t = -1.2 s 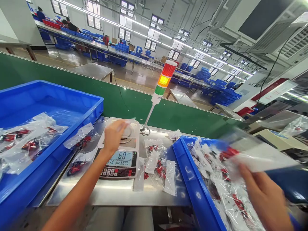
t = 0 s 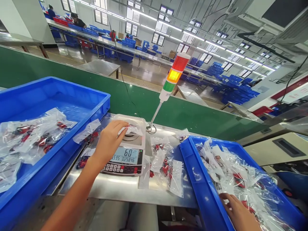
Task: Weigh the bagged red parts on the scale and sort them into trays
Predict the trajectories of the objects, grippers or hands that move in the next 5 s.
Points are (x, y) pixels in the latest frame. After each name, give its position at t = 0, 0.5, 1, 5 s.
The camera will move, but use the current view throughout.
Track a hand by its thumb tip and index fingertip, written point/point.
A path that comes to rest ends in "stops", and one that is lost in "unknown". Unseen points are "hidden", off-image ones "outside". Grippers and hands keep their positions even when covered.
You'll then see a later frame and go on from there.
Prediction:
clear bag of red parts: (132, 131) (133, 129) (171, 161) hidden
left hand: (127, 127)/(130, 127) (130, 125)/(131, 127) (180, 169)/(182, 165) (126, 120)/(129, 121)

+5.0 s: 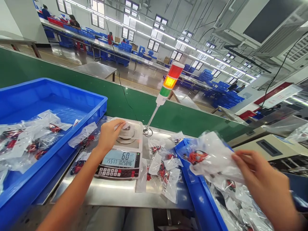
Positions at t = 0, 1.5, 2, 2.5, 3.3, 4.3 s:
clear bag of red parts: (211, 158) (165, 166) (166, 160) stops
clear bag of red parts: hidden (127, 135) (127, 135) (126, 126) (132, 135) hidden
clear bag of red parts: hidden hidden hidden hidden (157, 139) (129, 134)
left hand: (124, 123)/(126, 124) (169, 180)/(173, 182) (154, 168)/(160, 167) (121, 125)/(124, 125) (139, 130)/(143, 128) (129, 140)/(132, 137)

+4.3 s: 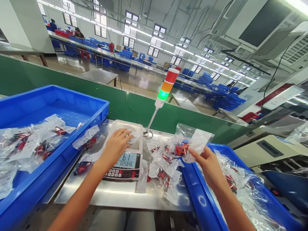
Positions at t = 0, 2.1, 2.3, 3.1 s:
clear bag of red parts: (191, 143) (126, 133) (127, 131) (125, 130)
left hand: (130, 141)/(133, 138) (115, 138)/(120, 132) (118, 125)/(121, 127) (117, 137)/(120, 131)

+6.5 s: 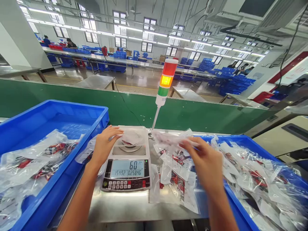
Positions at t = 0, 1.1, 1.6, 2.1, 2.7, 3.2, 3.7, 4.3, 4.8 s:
clear scale cover with round weighing pan: (129, 142) (129, 142) (129, 142) (129, 142) (130, 140) (170, 131) (151, 136) (137, 148) (139, 154)
clear bag of red parts: (129, 137) (142, 223) (142, 223) (195, 162) hidden hidden hidden hidden hidden
clear bag of red parts: (172, 140) (130, 141) (130, 141) (130, 141) (134, 138) (176, 138) (156, 147) (123, 132) (114, 130)
left hand: (121, 134)/(125, 135) (141, 220)/(143, 223) (143, 219)/(142, 223) (142, 204)/(139, 207) (140, 204)/(138, 207) (140, 203)/(138, 207) unknown

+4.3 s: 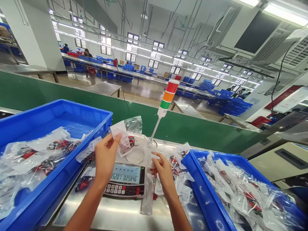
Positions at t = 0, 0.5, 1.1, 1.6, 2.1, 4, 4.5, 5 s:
clear scale cover with round weighing pan: (137, 153) (138, 159) (154, 161) (158, 160) (167, 155) (137, 135) (141, 136) (136, 141)
clear bag of red parts: (126, 135) (119, 132) (89, 151) (100, 205) (139, 193) hidden hidden hidden
left hand: (123, 135)/(122, 134) (118, 125)/(115, 126) (92, 151)/(86, 144) (82, 205)/(83, 203) (135, 190)/(134, 193) unknown
right hand: (152, 157)/(150, 153) (155, 162)/(153, 158) (170, 166)/(168, 161) (173, 167)/(171, 163) (185, 164)/(182, 158) (149, 145)/(148, 141) (155, 144)/(152, 142) (150, 141)/(150, 144)

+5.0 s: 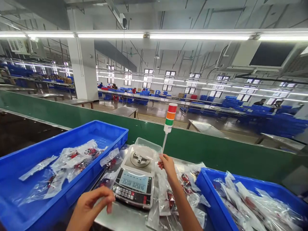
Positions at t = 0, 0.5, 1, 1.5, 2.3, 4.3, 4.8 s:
clear scale cover with round weighing pan: (146, 153) (140, 158) stops
clear bag of red parts: hidden hidden hidden hidden hidden outside (162, 213)
left hand: (113, 192)/(111, 208) (105, 185)/(104, 198) (105, 183)/(105, 194) (128, 152)/(129, 151) (127, 153)/(128, 150) unknown
right hand: (157, 153)/(158, 156) (151, 154)/(150, 157) (156, 155)/(157, 158) (152, 157)/(152, 156) (153, 154)/(152, 156) outside (154, 227)/(157, 203)

